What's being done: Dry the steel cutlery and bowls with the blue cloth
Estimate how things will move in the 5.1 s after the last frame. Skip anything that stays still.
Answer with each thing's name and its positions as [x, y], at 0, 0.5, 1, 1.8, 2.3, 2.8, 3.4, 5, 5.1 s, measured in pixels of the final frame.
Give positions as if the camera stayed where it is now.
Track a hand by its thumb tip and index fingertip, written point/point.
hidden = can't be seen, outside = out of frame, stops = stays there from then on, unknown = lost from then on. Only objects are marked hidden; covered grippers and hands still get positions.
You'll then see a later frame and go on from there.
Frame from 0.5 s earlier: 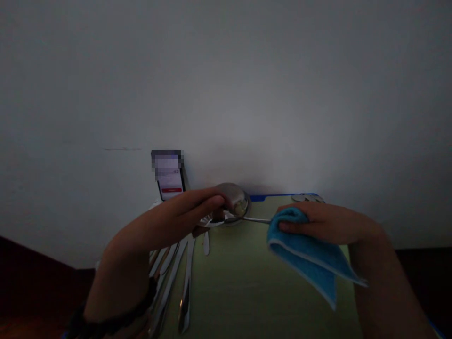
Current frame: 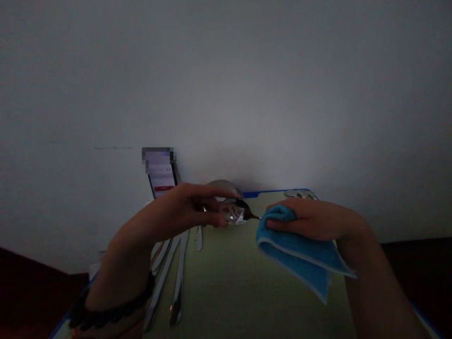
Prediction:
blue cloth: [297, 248] [286, 245] [306, 241] [265, 204] [261, 183] [275, 211] [285, 236] stops
long steel spoon with round bowl: [267, 220] [255, 218] [263, 206] [273, 208] [259, 190] [248, 199] [252, 212] stops
left hand: [225, 222]/[236, 199] [250, 229]/[252, 202] [218, 209]/[224, 177] [247, 199]/[246, 176] [253, 218]/[245, 230] unknown
right hand: [268, 225]/[276, 234] [257, 220]/[263, 229] [284, 216]/[286, 222] [259, 188]/[259, 195] [275, 166]/[274, 160] [268, 191]/[267, 197] [267, 219]/[262, 217] [263, 222]/[256, 218] [263, 222]/[256, 219]

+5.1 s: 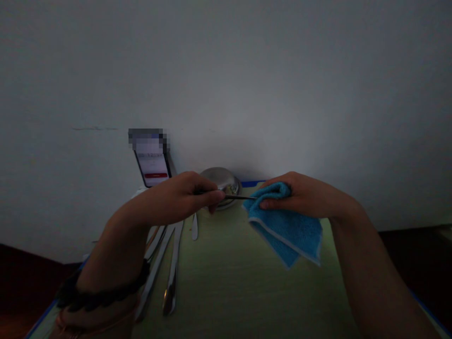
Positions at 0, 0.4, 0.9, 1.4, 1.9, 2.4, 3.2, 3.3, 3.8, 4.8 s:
blue cloth: [282, 224] [286, 218] [286, 165] [275, 174] [281, 176] [273, 165] [252, 175] [261, 170] [271, 167] [271, 162]
long steel spoon with round bowl: [247, 198] [249, 192] [262, 168] [247, 165] [253, 171] [265, 167] [253, 173] [254, 176] [259, 172] [263, 170]
left hand: [226, 196]/[216, 214] [226, 193]/[217, 211] [248, 177]/[243, 194] [222, 182]/[220, 195] [214, 198]/[202, 217] [237, 204]/[239, 213] [238, 192]/[230, 209] [234, 196]/[222, 214] [243, 190]/[237, 202] [245, 169]/[233, 195]
right hand: [262, 208]/[254, 206] [267, 195]/[260, 193] [287, 149]/[279, 146] [279, 153]/[275, 154] [285, 152]/[282, 154] [283, 145]/[279, 150] [265, 158]/[260, 161] [274, 155]/[267, 157] [283, 151]/[280, 150] [292, 143]/[277, 145]

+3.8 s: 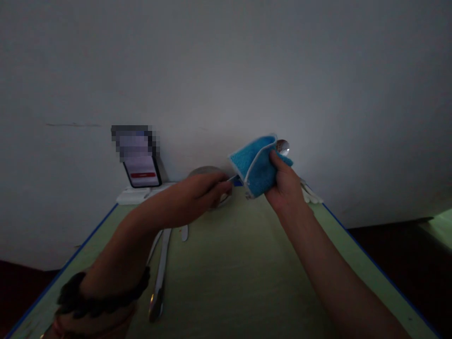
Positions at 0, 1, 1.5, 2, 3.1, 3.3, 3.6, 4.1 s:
blue cloth: [259, 165] [257, 160] [254, 158] [269, 151] [238, 229] [250, 219] stops
long steel spoon with round bowl: [249, 170] [249, 169] [250, 169] [243, 170] [235, 178] [251, 190] [283, 196] [303, 200]
left hand: [231, 188]/[226, 201] [232, 167]/[221, 194] [233, 169]/[220, 195] [230, 174]/[226, 192] [229, 182]/[226, 193] [245, 198]/[243, 207] [273, 216]/[272, 226] [260, 222]/[259, 216]
right hand: [273, 149]/[270, 149] [280, 142]/[266, 143] [278, 140]/[264, 142] [293, 138]/[274, 144] [240, 205]/[237, 199] [257, 200]/[247, 195] [280, 192]/[269, 189] [301, 195]/[301, 199]

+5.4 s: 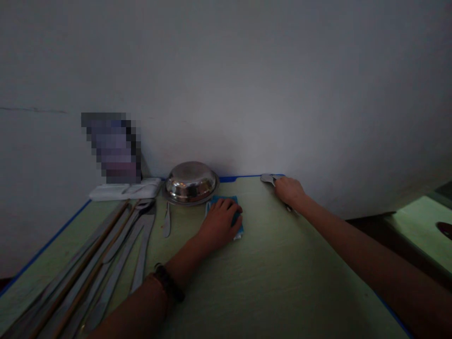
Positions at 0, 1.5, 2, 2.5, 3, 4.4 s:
blue cloth: [226, 215] [226, 215] [202, 229] [222, 224] hidden [219, 215]
short steel spoon: [167, 218] [165, 212] [158, 207] [148, 196] [217, 219] [218, 224]
left hand: [241, 217]/[242, 213] [172, 217]/[160, 220] [168, 221]/[158, 230] [154, 211]/[144, 219] [213, 234]/[214, 239] [214, 235]/[216, 239]

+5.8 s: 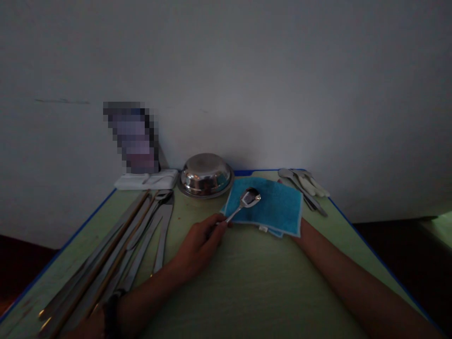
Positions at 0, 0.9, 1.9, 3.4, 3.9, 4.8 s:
blue cloth: hidden [257, 218] [262, 221] [251, 212] [249, 211] [253, 215]
short steel spoon: [237, 211] [225, 202] [227, 203] [236, 217] [237, 218] [226, 214]
left hand: [227, 222]/[230, 229] [219, 213]/[221, 223] [221, 215]/[222, 226] [229, 225]/[228, 236] [231, 224]/[231, 238] [210, 205]/[219, 220]

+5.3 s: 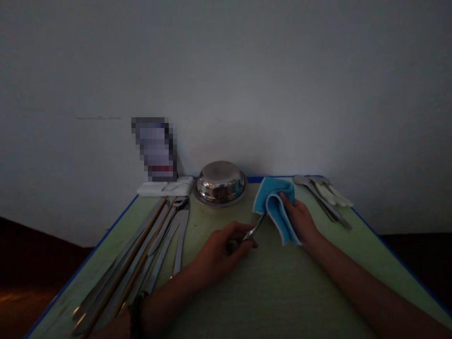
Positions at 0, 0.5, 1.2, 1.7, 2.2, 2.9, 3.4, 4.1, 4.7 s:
blue cloth: [277, 205] [258, 213] [259, 212] [264, 204] [260, 209] [263, 208] [261, 206] [265, 205] [267, 201]
short steel spoon: [258, 223] [245, 218] [251, 211] [254, 214] [252, 212] [253, 218] [244, 211] [255, 220] [251, 220]
left hand: [252, 244]/[254, 232] [240, 226]/[244, 225] [241, 227]/[244, 239] [243, 229]/[249, 234] [245, 228]/[248, 229] [245, 233]/[250, 233] [230, 215]/[234, 211] [248, 236]/[239, 236] [242, 233]/[236, 246]
right hand: [280, 193]/[275, 202] [260, 201]/[261, 201] [261, 199]/[259, 200] [271, 191]/[267, 191] [263, 202]/[262, 198] [266, 196]/[265, 195] [269, 194]/[262, 197] [271, 193]/[265, 197] [275, 188]/[270, 191]

